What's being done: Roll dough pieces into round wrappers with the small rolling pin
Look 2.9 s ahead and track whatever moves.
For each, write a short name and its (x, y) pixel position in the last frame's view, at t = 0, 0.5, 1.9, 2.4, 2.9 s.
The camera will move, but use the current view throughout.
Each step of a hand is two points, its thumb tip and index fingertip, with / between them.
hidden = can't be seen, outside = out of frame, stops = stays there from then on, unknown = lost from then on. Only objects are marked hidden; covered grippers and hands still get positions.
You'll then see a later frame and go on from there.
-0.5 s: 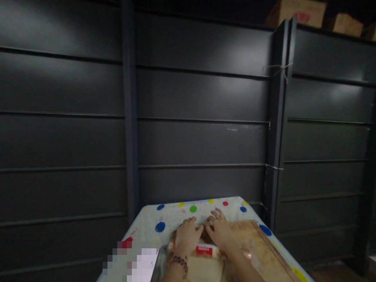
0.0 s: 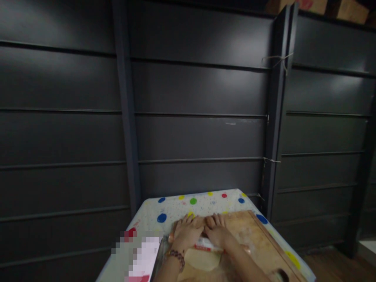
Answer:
small wooden rolling pin with red label: (209, 245) (208, 255) (207, 250) (207, 241) (210, 233)
right hand: (206, 231)/(202, 227) (204, 244)/(199, 231) (204, 235)/(199, 226) (205, 217)/(201, 215) (217, 238)/(213, 230)

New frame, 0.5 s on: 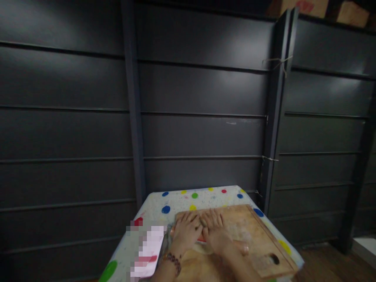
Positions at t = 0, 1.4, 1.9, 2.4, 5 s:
small wooden rolling pin with red label: (209, 240) (208, 236) (208, 229) (210, 222) (225, 204)
right hand: (205, 232)/(200, 220) (205, 224)/(201, 217) (206, 209)/(202, 207) (217, 227)/(213, 220) (230, 212)/(227, 204)

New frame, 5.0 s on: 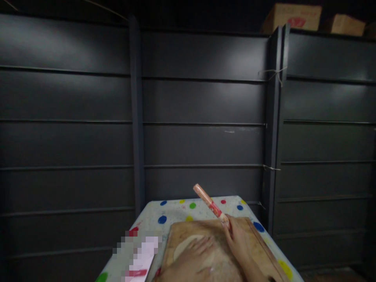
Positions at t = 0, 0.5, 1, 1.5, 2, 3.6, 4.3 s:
small wooden rolling pin with red label: (221, 216) (217, 216) (211, 224) (205, 243) (199, 245) (202, 246) (198, 258)
right hand: (225, 226)/(223, 216) (224, 227)/(221, 219) (218, 233)/(216, 227) (210, 250)/(207, 240) (198, 230)/(194, 226) (201, 232)/(196, 226) (194, 250)/(191, 236)

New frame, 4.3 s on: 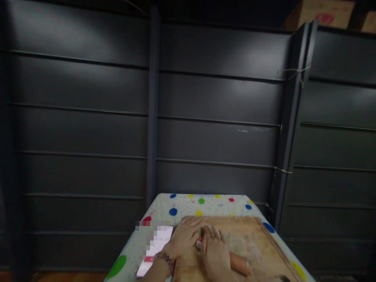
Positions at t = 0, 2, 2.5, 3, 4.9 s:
small wooden rolling pin with red label: (211, 250) (209, 228) (209, 230) (209, 237) (212, 234)
right hand: (207, 242)/(203, 229) (206, 204)/(204, 205) (206, 209)/(206, 209) (204, 225)/(201, 219) (216, 243)/(213, 234)

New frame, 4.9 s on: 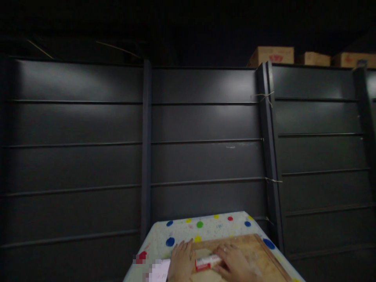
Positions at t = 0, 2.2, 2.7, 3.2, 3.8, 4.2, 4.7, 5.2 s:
small wooden rolling pin with red label: (213, 261) (227, 231) (226, 231) (225, 232) (223, 234) (223, 233) (220, 236) (222, 237)
flat round dough wrapper: (206, 274) hidden hidden (207, 281) (208, 281) outside outside outside
right hand: (216, 270)/(213, 260) (233, 241)/(230, 237) (233, 242)/(230, 236) (232, 244)/(230, 239) (231, 245)/(229, 239) stops

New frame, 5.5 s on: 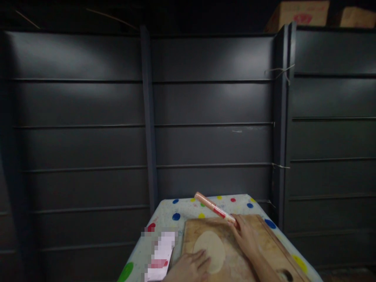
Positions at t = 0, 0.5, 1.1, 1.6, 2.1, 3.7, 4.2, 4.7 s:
small wooden rolling pin with red label: (224, 215) (224, 216) (217, 237) (217, 243) (217, 248) (215, 237) (215, 247) (215, 234)
left hand: (205, 279)/(213, 264) (203, 273)/(212, 266) (207, 240)/(209, 227) (201, 234)/(202, 227) (199, 241)/(203, 234) (197, 218)/(193, 213) (197, 238)/(197, 227) (195, 216)/(196, 212)
right hand: (231, 224)/(229, 219) (230, 225)/(229, 221) (220, 242)/(222, 239) (225, 231)/(222, 235) (229, 231)/(225, 229) (224, 224)/(221, 219) (225, 236)/(222, 229) (221, 221)/(218, 217)

